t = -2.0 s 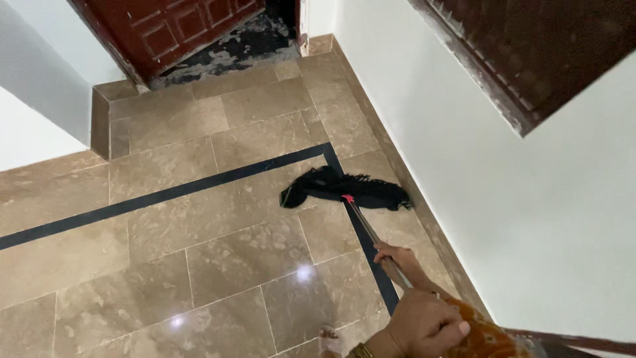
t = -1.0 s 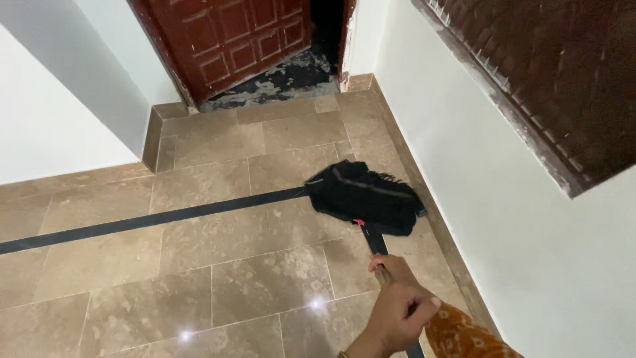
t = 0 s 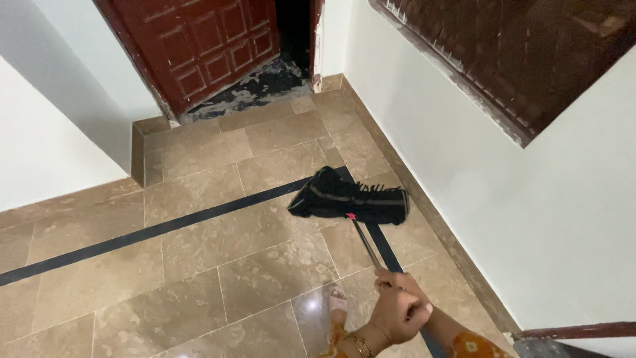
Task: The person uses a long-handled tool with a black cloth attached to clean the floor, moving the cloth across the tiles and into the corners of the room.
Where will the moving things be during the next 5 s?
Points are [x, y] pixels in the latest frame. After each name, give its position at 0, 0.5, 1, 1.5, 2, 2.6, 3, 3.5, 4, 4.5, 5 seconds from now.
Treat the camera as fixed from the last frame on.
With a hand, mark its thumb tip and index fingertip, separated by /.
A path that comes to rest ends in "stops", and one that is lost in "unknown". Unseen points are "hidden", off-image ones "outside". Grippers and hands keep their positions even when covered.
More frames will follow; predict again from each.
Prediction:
long-handled mop with black cloth: [351, 211] [346, 144] [340, 102] [336, 127] [312, 190] [312, 154] [314, 106] [310, 77] [310, 88] [291, 112] [292, 144]
left hand: [429, 308]/[410, 321] [410, 214]/[404, 225] [384, 147]/[379, 158] [369, 179]/[359, 192] [347, 191]/[335, 213] [363, 221]/[351, 236] [350, 163]/[340, 176] [342, 123]/[333, 137] [323, 132]/[316, 148] [295, 128]/[286, 152] [292, 169]/[287, 189]
right hand: [381, 289]/[383, 287] [371, 218]/[375, 218] [356, 161]/[356, 161] [343, 192]/[343, 187] [328, 234]/[336, 233] [331, 222]/[338, 221] [328, 176]/[331, 176] [322, 139]/[327, 140] [310, 157]/[313, 158] [291, 178]/[292, 171] [301, 213]/[298, 208]

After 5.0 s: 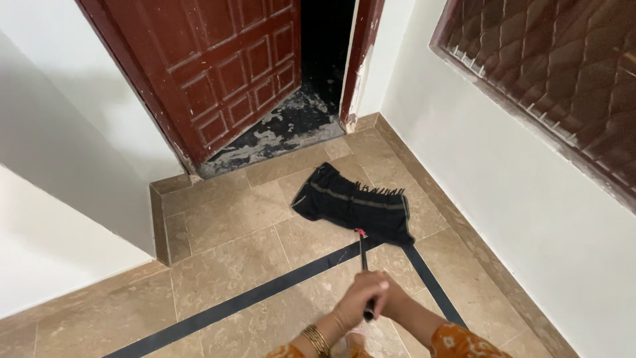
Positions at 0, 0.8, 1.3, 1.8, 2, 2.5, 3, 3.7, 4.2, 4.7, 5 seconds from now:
long-handled mop with black cloth: [359, 225] [376, 146] [367, 137] [353, 122] [358, 124] [383, 178] [402, 210] [370, 135] [359, 103] [343, 119] [326, 138]
left hand: [382, 278]/[377, 303] [440, 187]/[435, 209] [455, 190]/[446, 209] [437, 153]/[429, 166] [431, 162]/[427, 177] [526, 197]/[517, 226] [559, 253]/[545, 284] [501, 160]/[498, 179] [469, 108]/[471, 126] [419, 147]/[424, 165] [408, 176]/[411, 188]
right hand: [365, 299]/[361, 292] [423, 211]/[413, 200] [413, 200]/[409, 202] [392, 175]/[394, 178] [386, 185]/[387, 190] [460, 215]/[443, 223] [483, 248]/[482, 255] [431, 189]/[428, 192] [413, 145]/[418, 149] [380, 180]/[381, 183] [367, 197]/[368, 201]

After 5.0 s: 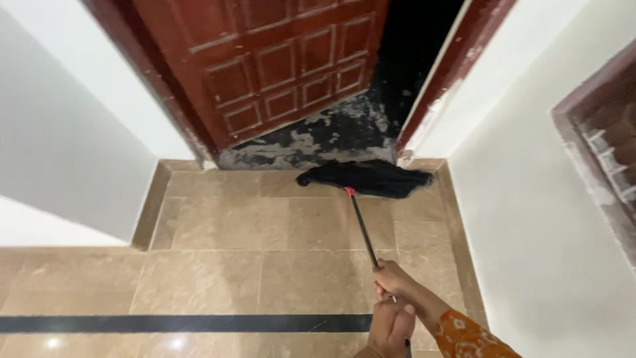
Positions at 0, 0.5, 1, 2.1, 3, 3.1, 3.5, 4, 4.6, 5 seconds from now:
long-handled mop with black cloth: [351, 186] [281, 188] [203, 208] [206, 293] [261, 208] [267, 199] [283, 196] [249, 263] [176, 331] [169, 280]
left hand: [410, 310]/[406, 326] [301, 309]/[306, 314] [213, 285]/[229, 307] outside [283, 339]/[284, 341] [297, 324]/[295, 347] [313, 309]/[310, 338] outside outside outside
right hand: [372, 268]/[372, 273] [300, 263]/[302, 268] [245, 257]/[255, 258] [241, 317]/[238, 324] [289, 265]/[289, 275] [299, 256]/[297, 265] [310, 254]/[310, 263] [286, 296]/[284, 306] outside [210, 329]/[213, 335]

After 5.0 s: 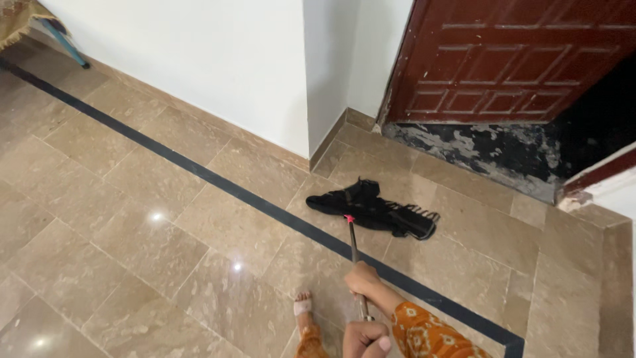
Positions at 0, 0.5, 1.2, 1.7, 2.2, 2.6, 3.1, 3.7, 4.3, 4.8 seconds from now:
long-handled mop with black cloth: [351, 214] [360, 151] [387, 108] [384, 139] [341, 178] [330, 200] [364, 175] [380, 170] [388, 125] [403, 160]
left hand: [384, 338]/[366, 349] [356, 228]/[353, 254] [359, 149]/[359, 178] [308, 161]/[331, 184] [256, 184]/[287, 201] [266, 243]/[272, 267] [305, 238]/[296, 261] [313, 192]/[315, 207] [314, 137]/[319, 162] [312, 145]/[316, 170]
right hand: [350, 277]/[350, 284] [352, 214]/[352, 220] [369, 170]/[367, 176] [358, 196]/[359, 201] [323, 212]/[322, 220] [313, 238]/[313, 237] [336, 226]/[333, 226] [346, 207]/[345, 207] [356, 170]/[354, 170] [361, 197]/[358, 199]

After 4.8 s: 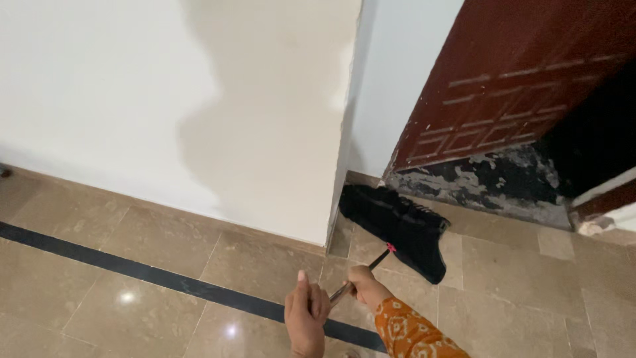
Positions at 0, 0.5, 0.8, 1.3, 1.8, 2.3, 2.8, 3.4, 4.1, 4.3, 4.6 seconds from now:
long-handled mop with black cloth: [393, 243] [373, 347] outside [407, 333] [464, 286] [534, 332] outside outside outside outside outside
left hand: [297, 275]/[309, 311] [231, 338]/outside outside outside [395, 300]/[387, 319] [462, 340]/[454, 354] [458, 351]/outside outside outside outside outside
right hand: [350, 272]/[346, 274] [323, 324]/[320, 326] outside [301, 348]/outside [388, 302]/[397, 306] [451, 346]/[455, 345] [436, 346]/[433, 349] outside outside outside outside

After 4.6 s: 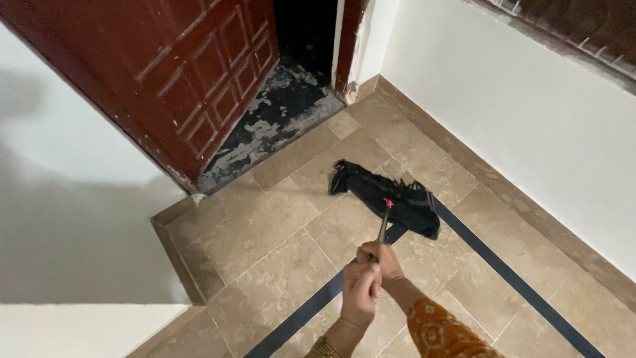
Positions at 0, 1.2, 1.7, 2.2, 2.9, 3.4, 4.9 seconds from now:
long-handled mop with black cloth: [389, 201] [401, 266] [363, 325] [436, 271] [493, 219] [480, 245] outside
left hand: [374, 268]/[372, 286] [376, 291]/[369, 320] outside [405, 353]/outside [496, 276]/[479, 292] [481, 291]/[464, 310] outside
right hand: [362, 263]/[372, 261] [357, 282]/[363, 282] outside [366, 307]/[377, 323] [439, 261]/[444, 265] [429, 287]/[430, 279] outside

